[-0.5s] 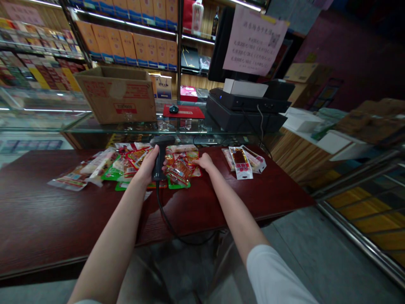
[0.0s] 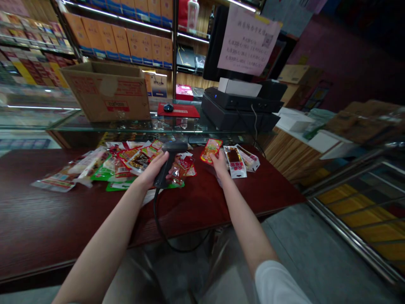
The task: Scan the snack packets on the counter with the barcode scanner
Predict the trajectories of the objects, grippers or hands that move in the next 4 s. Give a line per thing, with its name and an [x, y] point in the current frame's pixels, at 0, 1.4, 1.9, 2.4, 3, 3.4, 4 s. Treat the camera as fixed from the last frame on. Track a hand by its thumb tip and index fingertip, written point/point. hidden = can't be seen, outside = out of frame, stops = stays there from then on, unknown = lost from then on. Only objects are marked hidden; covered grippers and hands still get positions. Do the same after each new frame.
black barcode scanner: [168, 160] [155, 158] [166, 162] [149, 155] [166, 161] [174, 166] [151, 155]
orange-red snack packet: [211, 151] [237, 153] [243, 155] stops
clear and red snack bag: [180, 169] [180, 169] [182, 172] [185, 168] [212, 149] [206, 148] [230, 154]
left hand: [169, 152]/[175, 157] [163, 151]/[161, 155] [172, 152]/[173, 157] [148, 142]/[158, 149] [169, 152]/[173, 157] [180, 160]/[179, 167] [157, 146]/[157, 152]
right hand: [211, 154]/[211, 151] [231, 155]/[242, 147] [189, 169]/[196, 160] [185, 173]/[192, 168] [210, 150]/[215, 147] [206, 151]/[207, 148] [240, 151]/[250, 142]

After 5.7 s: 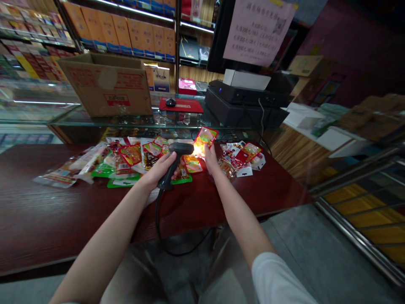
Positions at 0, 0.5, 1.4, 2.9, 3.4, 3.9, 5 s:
black barcode scanner: [174, 160] [171, 159] [166, 157] [169, 158] [167, 155] [157, 156] [151, 151]
clear and red snack bag: [230, 164] [230, 164] [238, 175] [234, 175] stops
orange-red snack packet: [204, 141] [227, 143] [222, 149] stops
orange-red snack packet: [193, 165] [193, 165] [193, 165] [198, 152] [199, 150] [241, 150] [241, 154]
left hand: [179, 153]/[180, 158] [175, 150]/[176, 155] [169, 146]/[172, 152] [173, 149]/[176, 154] [167, 145]/[175, 150] [163, 145]/[163, 151] [151, 141]/[162, 147]
right hand: [205, 143]/[204, 138] [229, 144]/[232, 143] [229, 167]/[227, 160] [197, 160]/[202, 151] [199, 158]/[205, 146] [242, 152]/[251, 146] unknown

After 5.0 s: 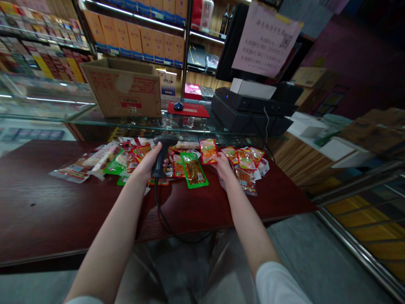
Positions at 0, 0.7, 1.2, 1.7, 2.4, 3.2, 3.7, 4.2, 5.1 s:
black barcode scanner: [161, 152] [178, 162] [178, 159] [165, 150] [162, 150] [172, 158] [165, 153] [166, 152] [174, 159]
orange-red snack packet: hidden [230, 157] [233, 149] [242, 153] [243, 156] hidden hidden hidden hidden
long pale snack stick packet: [188, 145] [188, 145] [188, 145] [188, 145] [190, 145] [232, 141] [233, 150] [233, 150] hidden
green snack packet: [194, 170] [194, 170] [194, 170] [194, 170] [194, 170] [194, 170] [194, 170] [212, 161] [236, 150]
left hand: [162, 142]/[172, 149] [182, 153]/[184, 164] [180, 151]/[184, 158] [165, 140]/[172, 148] [164, 142]/[168, 147] [174, 146]/[180, 154] [166, 142]/[176, 150] [166, 142]/[174, 150] [178, 148]/[182, 156]

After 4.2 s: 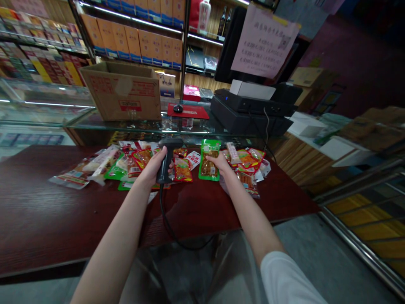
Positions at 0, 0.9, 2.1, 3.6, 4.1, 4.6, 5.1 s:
black barcode scanner: [166, 155] [175, 162] [172, 160] [201, 181] [172, 157] [160, 154] [171, 159]
green snack packet: [207, 167] [236, 152] [245, 161] stops
white and red snack packet: [193, 159] [193, 159] hidden [247, 167] [244, 161] [244, 164] [244, 164]
orange-red snack packet: [182, 170] [182, 170] [182, 170] [182, 170] [182, 170] [189, 172] [212, 158]
left hand: [167, 145]/[175, 153] [179, 151]/[183, 159] [176, 149]/[181, 157] [202, 173]/[206, 187] [173, 147]/[180, 157] [161, 144]/[167, 151] [173, 149]/[180, 158]

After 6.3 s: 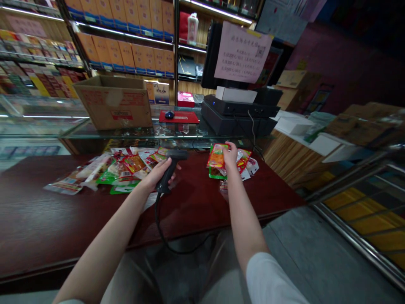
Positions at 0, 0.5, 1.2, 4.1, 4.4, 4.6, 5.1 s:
black barcode scanner: [170, 167] [149, 159] [151, 161] [149, 166] [151, 166] [156, 166] [167, 170]
orange-red snack packet: [218, 155] [233, 161] stops
orange-red snack packet: [158, 157] [158, 157] [158, 157] [172, 160] [183, 156] [190, 152] [189, 162]
left hand: [172, 158]/[179, 167] [150, 148]/[153, 157] [152, 151]/[156, 159] [148, 154]/[154, 163] [152, 155]/[157, 163] [157, 157]/[163, 164] [170, 164]/[175, 170]
right hand: [223, 147]/[224, 142] [181, 160]/[183, 149] [188, 160]/[187, 160] [170, 166]/[175, 164] unknown

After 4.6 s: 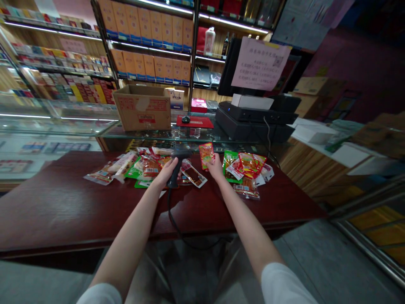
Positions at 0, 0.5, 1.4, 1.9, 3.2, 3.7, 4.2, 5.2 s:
black barcode scanner: [177, 165] [186, 169] [173, 164] [169, 163] [170, 166] [171, 165] stops
orange-red snack packet: [207, 155] [205, 163] [244, 161] stops
white packet of dark snack: [193, 174] [193, 174] [193, 174] [199, 169] [242, 160] [217, 177] stops
pale pink snack stick packet: hidden hidden hidden [181, 164] [181, 164] [183, 170] [208, 159] [186, 162]
left hand: [178, 156]/[182, 164] [190, 164]/[193, 170] [174, 154]/[179, 161] [170, 153]/[176, 160] [177, 157]/[177, 163] unknown
right hand: [204, 162]/[208, 155] [206, 173]/[207, 165] [214, 167]/[217, 161] [194, 169]/[199, 165] [238, 158]/[244, 150] [191, 168]/[198, 164] [215, 162]/[221, 160] [187, 168]/[190, 164]

